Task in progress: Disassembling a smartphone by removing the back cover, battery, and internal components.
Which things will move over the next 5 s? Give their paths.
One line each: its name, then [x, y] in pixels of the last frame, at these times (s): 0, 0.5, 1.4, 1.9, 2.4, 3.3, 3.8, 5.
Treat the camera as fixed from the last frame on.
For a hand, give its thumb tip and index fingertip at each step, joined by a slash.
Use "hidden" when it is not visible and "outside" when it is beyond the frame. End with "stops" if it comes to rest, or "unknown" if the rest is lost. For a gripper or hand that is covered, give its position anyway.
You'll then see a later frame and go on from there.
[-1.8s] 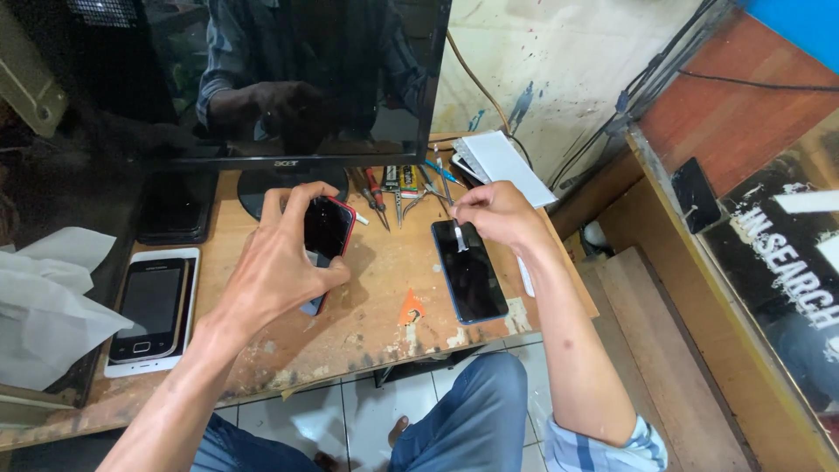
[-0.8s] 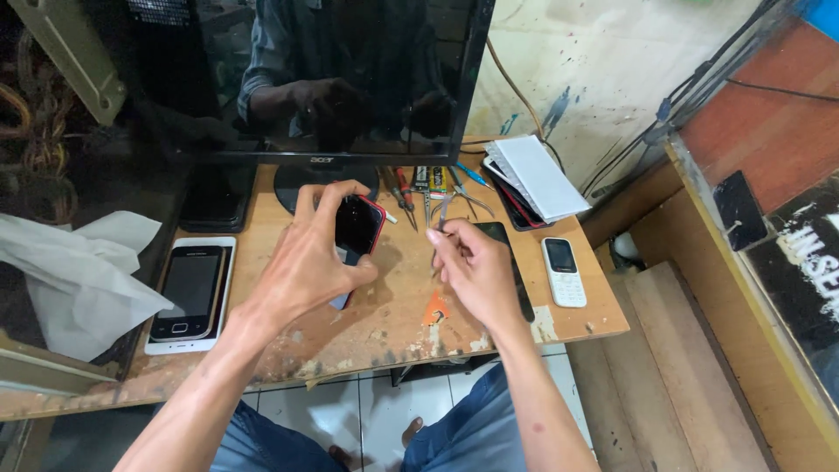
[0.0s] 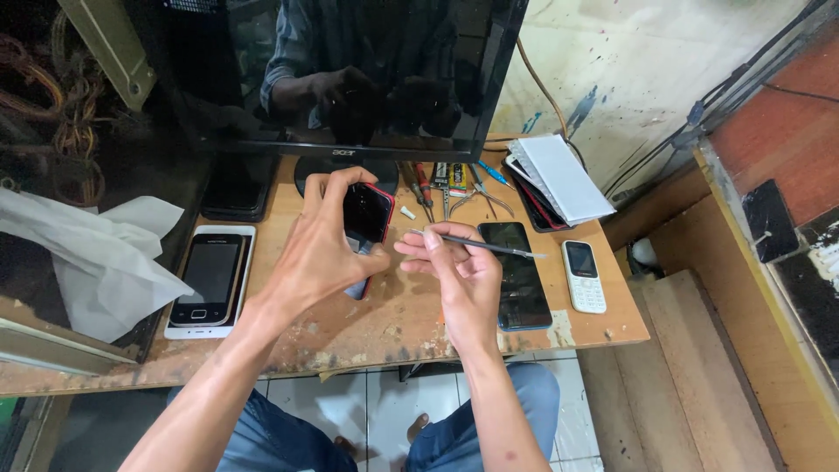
thin metal pry tool: [477, 244] [464, 267] [424, 289] [422, 277] [449, 240] [427, 229] [436, 213] hidden
left hand: [377, 258]/[375, 180] [381, 260]/[377, 182] [378, 252]/[369, 179] [377, 250]/[366, 178] [387, 241]/[367, 177] [383, 246]/[368, 176] [382, 243]/[366, 172] [394, 244]/[365, 179]
right hand: [427, 236]/[422, 228] [415, 247]/[417, 239] [398, 250]/[400, 250] [390, 246]/[396, 242] [395, 220]/[405, 220] [400, 203]/[398, 203] [400, 200]/[400, 194] [437, 217]/[428, 216]

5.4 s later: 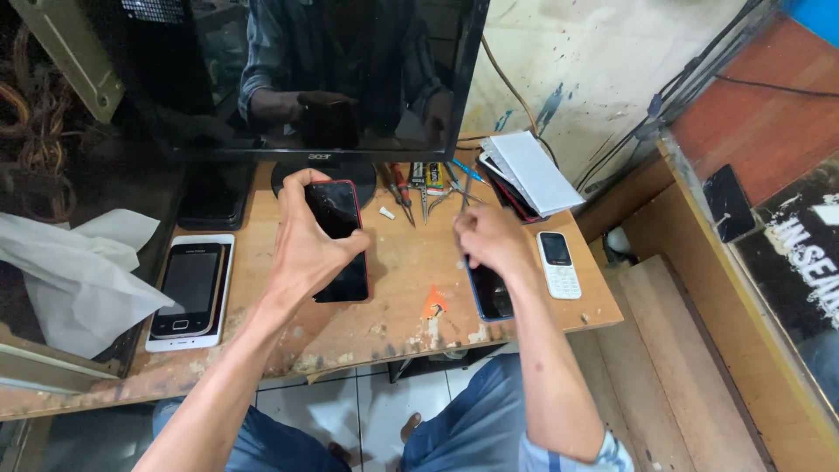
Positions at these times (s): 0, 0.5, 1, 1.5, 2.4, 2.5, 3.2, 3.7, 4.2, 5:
left hand: [359, 239]/[327, 181] [350, 236]/[322, 182] [346, 235]/[321, 182] [357, 237]/[331, 186] [355, 232]/[317, 176] [356, 236]/[317, 175] [355, 221]/[306, 182] [353, 217]/[301, 185] [355, 194]/[302, 179] [358, 200]/[315, 183]
right hand: [458, 232]/[458, 245] [429, 219]/[422, 207] [365, 285]/[347, 260] [363, 302]/[347, 278] [359, 304]/[337, 277] [355, 310]/[332, 281] [356, 304]/[337, 269] [351, 307]/[340, 264] [351, 294]/[354, 242] [346, 289]/[346, 246]

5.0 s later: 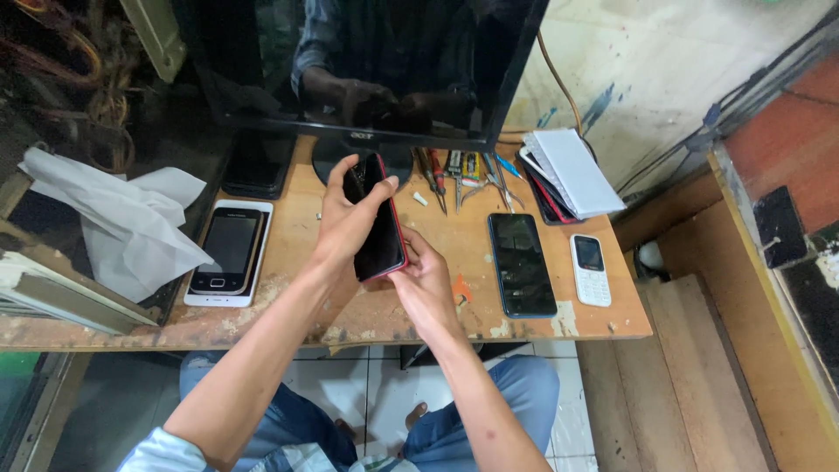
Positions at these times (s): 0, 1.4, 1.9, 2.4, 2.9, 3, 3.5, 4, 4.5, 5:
red smartphone with cracked screen: [374, 218] [369, 227] [372, 230] [375, 236] [379, 235] [380, 235] [377, 235] [354, 208] [367, 207] [363, 204]
left hand: [398, 179]/[356, 159] [393, 179]/[393, 149] [398, 189]/[397, 154] [417, 228]/[409, 161] [414, 243]/[405, 162] [416, 244]/[406, 161] [416, 242]/[404, 161] [379, 165]/[338, 147] [393, 159]/[342, 155] [375, 153]/[322, 158]
right hand: [376, 266]/[380, 224] [396, 234]/[398, 180] [399, 230]/[406, 170] [418, 213]/[413, 185] [422, 222]/[414, 201] [424, 220]/[415, 203] [424, 217]/[414, 201] [380, 278]/[382, 224] [391, 268]/[393, 221] [387, 263]/[395, 218]

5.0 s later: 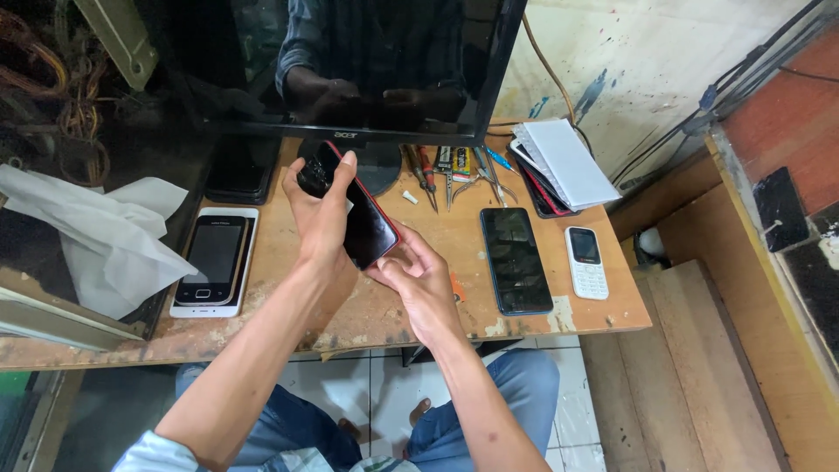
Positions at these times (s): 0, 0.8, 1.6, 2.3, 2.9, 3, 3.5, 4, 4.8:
red smartphone with cracked screen: [349, 206] [347, 211] [361, 214] [361, 233] stops
left hand: [358, 153]/[306, 160] [350, 155]/[303, 170] [383, 205]/[326, 152] [403, 286]/[411, 211] [393, 275]/[406, 214] [394, 275]/[406, 215] [394, 277]/[406, 219] [388, 285]/[407, 221] [389, 277]/[406, 213]
right hand: [376, 266]/[383, 218] [373, 272]/[377, 222] [409, 245]/[392, 223] [417, 230]/[401, 219] [407, 251]/[394, 231] [405, 252]/[393, 231] [407, 264]/[397, 237] [412, 245]/[396, 235] [410, 251]/[397, 231]

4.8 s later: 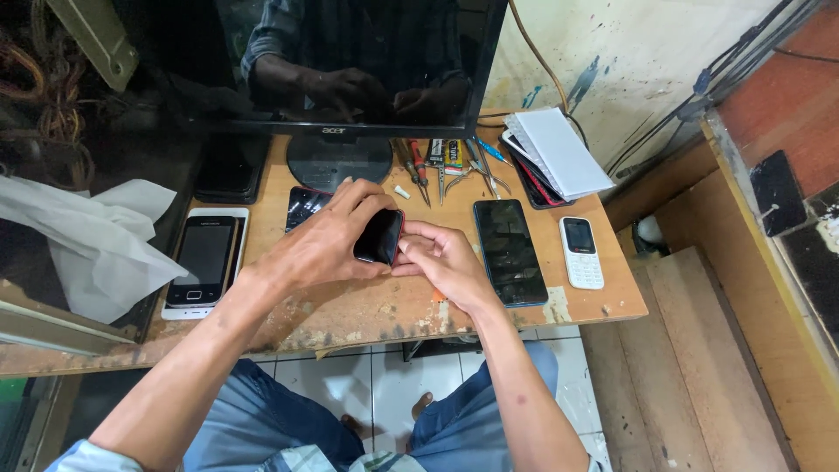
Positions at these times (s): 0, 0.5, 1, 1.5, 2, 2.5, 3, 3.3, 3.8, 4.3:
red smartphone with cracked screen: [345, 227] [341, 226] [339, 228] [339, 221] [340, 225] [339, 225] [336, 228] [337, 237] [337, 239] [358, 215]
left hand: [381, 273]/[396, 209] [382, 274]/[394, 210] [380, 273]/[392, 209] [378, 266]/[388, 201] [377, 270]/[389, 206] [381, 269]/[388, 205] [379, 284]/[384, 214] [374, 290]/[391, 229] [373, 292]/[391, 239] [371, 222]/[293, 166]
right hand: [401, 247]/[387, 227] [396, 248]/[383, 228] [396, 256]/[384, 230] [392, 254]/[374, 238] [391, 262]/[374, 243] [392, 262]/[377, 243] [390, 267]/[384, 243] [396, 247]/[384, 226] [396, 255]/[387, 233] [377, 272]/[383, 247]

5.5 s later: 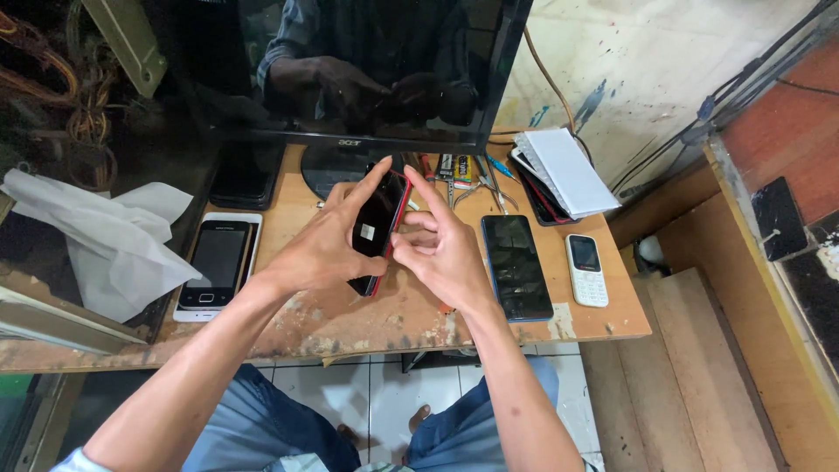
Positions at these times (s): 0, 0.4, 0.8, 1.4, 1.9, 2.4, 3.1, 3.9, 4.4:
red smartphone with cracked screen: [378, 229] [378, 232] [379, 229] [378, 233] [380, 234] [374, 222] [362, 209] [352, 211] [352, 214]
left hand: [381, 275]/[390, 163] [378, 273]/[389, 164] [379, 273]/[388, 166] [375, 284]/[395, 179] [374, 283]/[400, 178] [375, 263]/[381, 154] [374, 232]/[337, 152] [361, 214]/[319, 173] [361, 215]/[313, 174]
right hand: [398, 247]/[409, 170] [400, 244]/[411, 167] [398, 241]/[406, 172] [414, 221]/[413, 190] [417, 216]/[415, 194] [404, 218]/[414, 165] [376, 284]/[376, 215] [372, 277]/[373, 238] [382, 269]/[376, 239]

